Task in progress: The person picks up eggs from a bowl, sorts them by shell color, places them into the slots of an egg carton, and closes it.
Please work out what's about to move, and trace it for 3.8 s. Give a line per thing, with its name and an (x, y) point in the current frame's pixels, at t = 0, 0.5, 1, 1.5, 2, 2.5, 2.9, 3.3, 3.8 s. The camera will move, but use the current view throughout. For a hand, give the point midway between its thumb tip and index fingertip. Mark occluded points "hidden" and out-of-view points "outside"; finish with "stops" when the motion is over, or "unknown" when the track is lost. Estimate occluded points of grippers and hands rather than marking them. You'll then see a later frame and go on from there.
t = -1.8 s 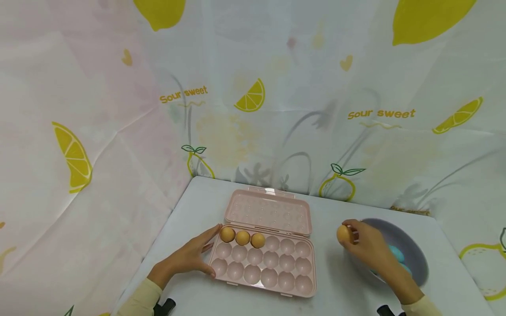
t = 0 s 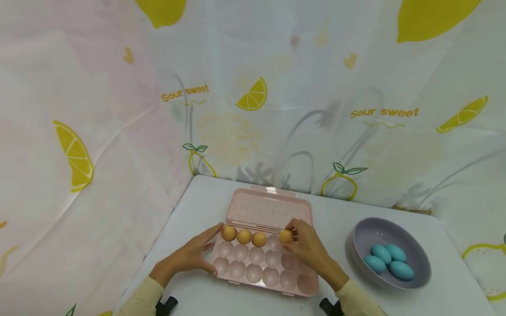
brown egg: (285, 237) (278, 238) (276, 239) stops
right hand: (281, 240) (273, 242) (271, 242) (272, 241) (273, 241) (288, 236) (312, 233) (340, 229) (363, 229)

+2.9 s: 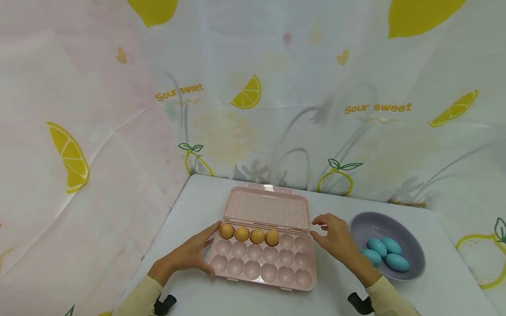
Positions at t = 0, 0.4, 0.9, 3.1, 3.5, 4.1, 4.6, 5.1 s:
blue egg: (391, 246) (391, 246) hidden hidden hidden hidden (384, 232) (363, 217)
right hand: (309, 229) (336, 225) (359, 223) unknown

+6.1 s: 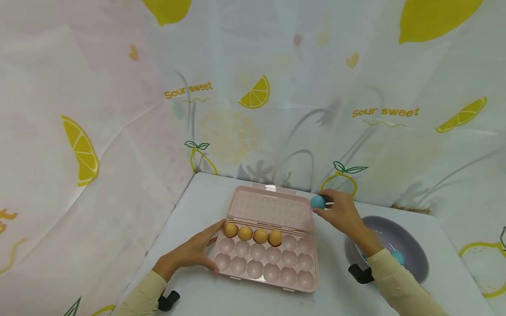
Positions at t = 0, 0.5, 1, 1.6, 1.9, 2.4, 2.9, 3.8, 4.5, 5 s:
blue egg: (318, 203) (295, 206) (271, 213) (246, 225) (237, 231) (231, 238) (228, 241) stops
right hand: (312, 203) (289, 208) (265, 216) (239, 227) (231, 233) (224, 241) (222, 244) (222, 247) (233, 232) (270, 220)

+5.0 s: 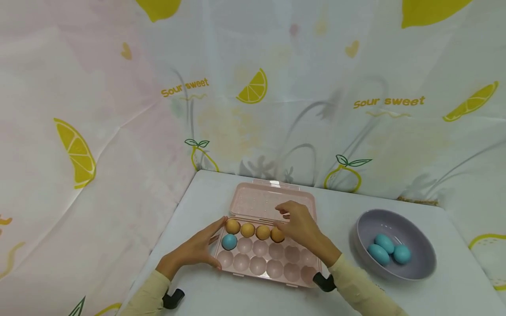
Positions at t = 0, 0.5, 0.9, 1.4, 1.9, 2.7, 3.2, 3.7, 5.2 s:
blue egg: (384, 243) (384, 243) (384, 243) (384, 243) (384, 243) (381, 240) (383, 240) (384, 236) (331, 206)
right hand: (271, 217) (311, 210) (336, 212) (364, 226) (381, 238) (378, 242) (380, 242) (381, 239) (325, 205)

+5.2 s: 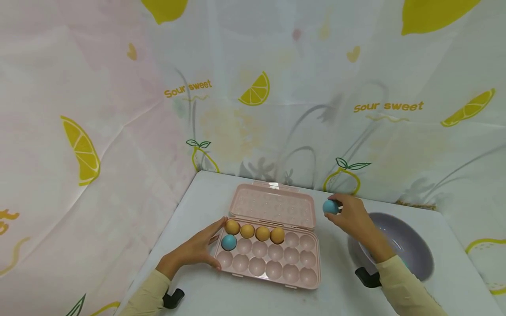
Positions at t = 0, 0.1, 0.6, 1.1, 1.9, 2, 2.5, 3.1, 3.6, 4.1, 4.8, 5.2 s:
blue egg: (330, 207) (325, 207) (300, 209) (276, 215) (250, 234) (248, 235) (245, 243) stops
right hand: (324, 207) (318, 207) (293, 208) (269, 216) (243, 236) (241, 238) (237, 244) (237, 245) (238, 244) (259, 232) (312, 223) (341, 228)

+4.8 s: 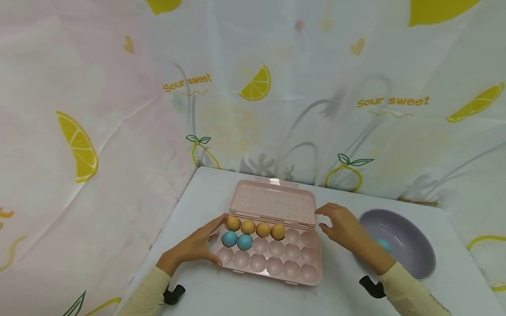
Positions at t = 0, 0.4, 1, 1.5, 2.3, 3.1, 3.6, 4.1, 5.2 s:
blue egg: (382, 245) (382, 245) (382, 245) (379, 244) (376, 242) (370, 229) (348, 223) (309, 222) (264, 236)
right hand: (313, 220) (343, 226) (372, 239) (371, 245) (368, 245) (363, 231) (342, 224) (304, 224) (260, 238)

